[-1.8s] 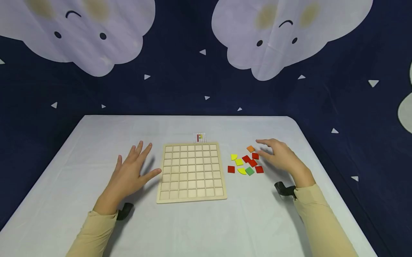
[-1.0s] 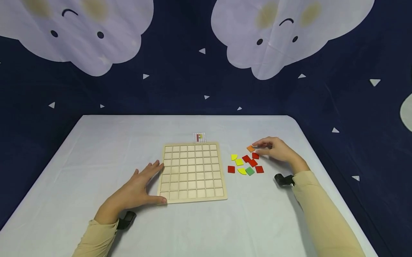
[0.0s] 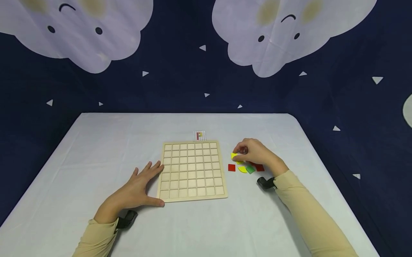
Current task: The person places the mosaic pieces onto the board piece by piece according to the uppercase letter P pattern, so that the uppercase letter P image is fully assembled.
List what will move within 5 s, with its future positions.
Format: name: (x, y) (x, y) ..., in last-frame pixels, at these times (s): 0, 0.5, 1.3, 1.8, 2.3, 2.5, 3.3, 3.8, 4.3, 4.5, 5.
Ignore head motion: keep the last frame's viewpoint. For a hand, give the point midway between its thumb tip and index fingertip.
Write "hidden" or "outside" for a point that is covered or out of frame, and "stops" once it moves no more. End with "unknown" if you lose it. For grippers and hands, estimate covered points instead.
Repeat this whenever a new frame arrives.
yellow quarter-circle tile: (234, 155) (232, 153) (234, 152) (236, 151) (235, 149) (235, 149) (234, 148) (225, 145) (205, 148) (201, 150) (199, 152)
right hand: (234, 157) (232, 155) (237, 153) (239, 156) (239, 152) (238, 150) (234, 150) (225, 147) (204, 151) (200, 152) (198, 153)

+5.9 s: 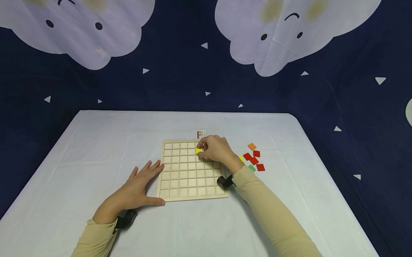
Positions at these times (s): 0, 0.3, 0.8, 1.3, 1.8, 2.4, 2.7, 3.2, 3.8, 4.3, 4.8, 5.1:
right hand: (198, 153) (198, 153) (198, 153) (198, 153) (205, 147) (232, 141) (247, 142) (252, 146) stops

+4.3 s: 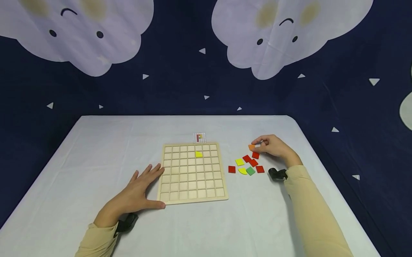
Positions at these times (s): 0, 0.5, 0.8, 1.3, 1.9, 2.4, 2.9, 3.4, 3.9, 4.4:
orange square tile: (252, 147) (252, 147) (252, 147) (240, 144) (213, 147) (196, 152) (192, 154) stops
right hand: (254, 147) (255, 148) (254, 149) (242, 145) (215, 149) (197, 153) (193, 155) (193, 156) (192, 156) (195, 153)

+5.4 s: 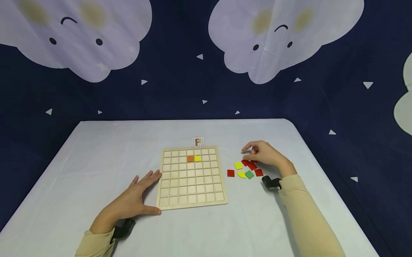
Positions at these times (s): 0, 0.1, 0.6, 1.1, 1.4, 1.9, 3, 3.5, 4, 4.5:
red square tile: (254, 159) (254, 159) (254, 159) (254, 158) (254, 158) (254, 159) (254, 158) (250, 152) (230, 149) (210, 149)
right hand: (243, 156) (248, 156) (254, 160) (255, 161) (255, 161) (254, 160) (255, 161) (250, 155) (231, 151) (210, 151)

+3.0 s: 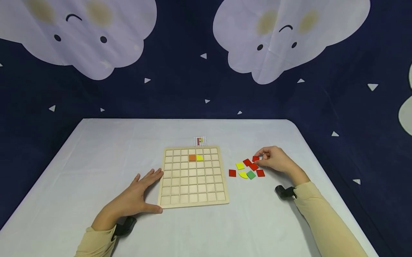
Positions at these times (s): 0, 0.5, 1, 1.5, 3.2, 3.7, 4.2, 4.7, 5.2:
red square tile: (256, 158) (252, 153) (232, 149) (212, 149) (185, 157) stops
right hand: (257, 161) (252, 156) (233, 151) (212, 151) (185, 160) (185, 160) (185, 160) (198, 155) (229, 153)

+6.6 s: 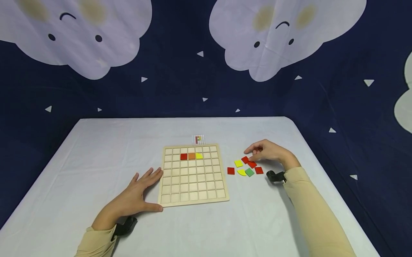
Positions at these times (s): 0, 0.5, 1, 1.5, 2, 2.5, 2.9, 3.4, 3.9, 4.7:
red square tile: (245, 159) (244, 157) (243, 156) (243, 155) (237, 153) (218, 150) (203, 153) (189, 160) (184, 163) (183, 163)
right hand: (248, 158) (247, 157) (246, 157) (247, 157) (240, 155) (221, 152) (206, 156) (192, 162) (187, 165) (186, 165)

